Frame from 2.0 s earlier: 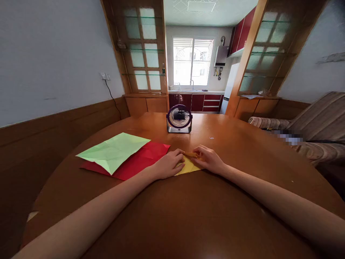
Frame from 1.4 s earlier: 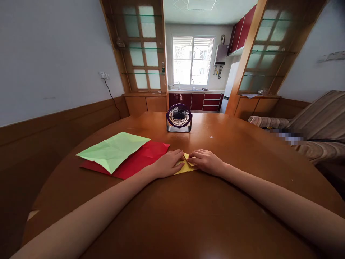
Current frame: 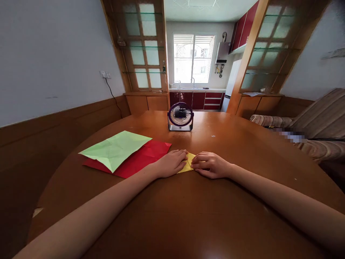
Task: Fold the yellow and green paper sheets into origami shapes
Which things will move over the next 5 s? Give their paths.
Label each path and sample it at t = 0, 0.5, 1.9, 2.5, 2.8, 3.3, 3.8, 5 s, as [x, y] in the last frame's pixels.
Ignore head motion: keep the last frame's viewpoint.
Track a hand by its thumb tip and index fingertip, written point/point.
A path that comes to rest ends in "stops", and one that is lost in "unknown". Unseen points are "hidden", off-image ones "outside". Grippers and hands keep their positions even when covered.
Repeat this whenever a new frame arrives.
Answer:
left hand: [186, 163]/[188, 162] [186, 162]/[188, 161] [187, 163]/[191, 156] [187, 164]/[192, 157] [187, 164]/[193, 157] [189, 164]/[193, 157] [192, 161]/[192, 158] [193, 168]/[189, 143]
right hand: [198, 170]/[191, 171] [202, 174]/[191, 174] [202, 171]/[192, 173] [203, 172]/[193, 175] [202, 166]/[193, 168] [198, 162]/[192, 161] stops

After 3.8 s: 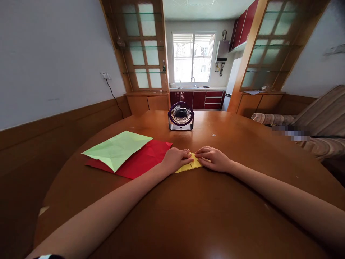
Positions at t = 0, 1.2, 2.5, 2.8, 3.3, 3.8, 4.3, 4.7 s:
left hand: [193, 160]/[193, 157] [194, 167]/[190, 142] [194, 166]/[190, 147] [195, 167]/[191, 154] [194, 166]/[191, 154] [195, 166]/[191, 154] [190, 159]/[190, 156] [186, 159]/[185, 164]
right hand: [199, 160]/[193, 160] [198, 159]/[191, 158] [196, 161]/[188, 158] [200, 162]/[191, 157] [216, 164]/[205, 166] [223, 164]/[221, 167] [218, 159]/[214, 160] [199, 168]/[191, 166]

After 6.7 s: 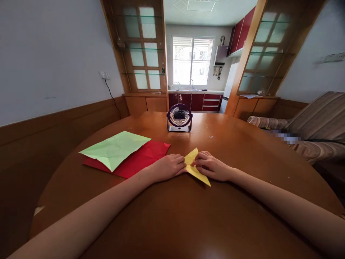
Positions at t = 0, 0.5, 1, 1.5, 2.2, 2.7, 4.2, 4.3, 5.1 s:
yellow origami paper: [193, 165] [193, 157] [194, 156] [194, 156] [193, 150] [196, 149] [189, 161] [187, 163] [188, 166]
left hand: [188, 171]/[184, 169] [183, 161]/[185, 158] [183, 163]/[182, 163] [181, 164]/[181, 161] [188, 165]/[184, 157] [190, 159]/[189, 159] [186, 155]/[184, 157] [184, 155]/[183, 158] [182, 164]/[187, 164]
right hand: [197, 169]/[190, 167] [205, 154]/[196, 162] [197, 163]/[193, 159] unknown

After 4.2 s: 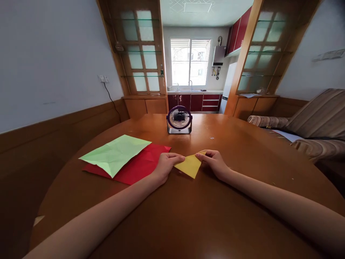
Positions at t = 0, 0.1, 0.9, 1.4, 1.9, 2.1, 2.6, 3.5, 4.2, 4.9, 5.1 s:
left hand: [187, 159]/[186, 161] [185, 159]/[184, 161] [184, 168]/[188, 167] [191, 173]/[191, 164] [195, 175]/[195, 162] [199, 176]/[199, 162] [207, 176]/[204, 163] [190, 171]/[189, 164] [176, 171]/[177, 163] [191, 201]/[189, 174] [186, 181]/[186, 167]
right hand: [197, 156]/[196, 159] [195, 157]/[196, 161] [195, 163]/[198, 164] [199, 161]/[196, 163] [204, 164]/[194, 161] [208, 159]/[199, 156] [207, 158]/[201, 156] [201, 170]/[193, 168] [205, 169]/[199, 169] [196, 166]/[195, 166] [191, 166]/[188, 161]

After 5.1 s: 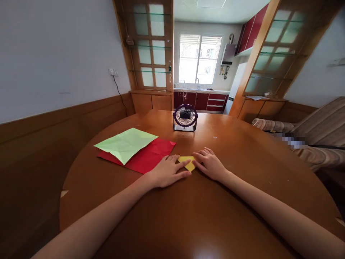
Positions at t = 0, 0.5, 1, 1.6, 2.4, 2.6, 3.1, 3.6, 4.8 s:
left hand: [188, 173]/[189, 162] [178, 160]/[183, 156] [179, 158]/[182, 156] [179, 158]/[183, 157] [177, 160]/[183, 161] [176, 160]/[182, 161] stops
right hand: [194, 161]/[191, 157] [190, 162]/[188, 159] [191, 163]/[188, 158] [191, 163]/[188, 157] [194, 162]/[192, 160] [196, 161]/[194, 160] [195, 164]/[191, 163] [196, 162]/[191, 161] [195, 178]/[185, 169]

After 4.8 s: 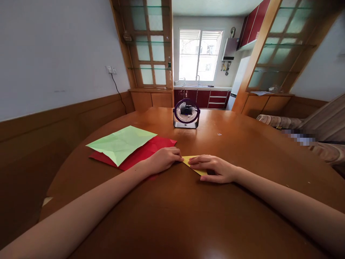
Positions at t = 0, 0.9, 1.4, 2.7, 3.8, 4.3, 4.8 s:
left hand: [180, 159]/[184, 163] [176, 158]/[182, 160] [180, 152]/[178, 154] [181, 157]/[186, 160] [182, 166]/[189, 162] [186, 174]/[190, 164] [185, 172]/[190, 164]
right hand: [201, 180]/[188, 170] [202, 181]/[190, 173] [201, 181]/[190, 172] [200, 178]/[191, 174] [202, 175]/[193, 175] [202, 174]/[195, 172] [199, 176]/[189, 168]

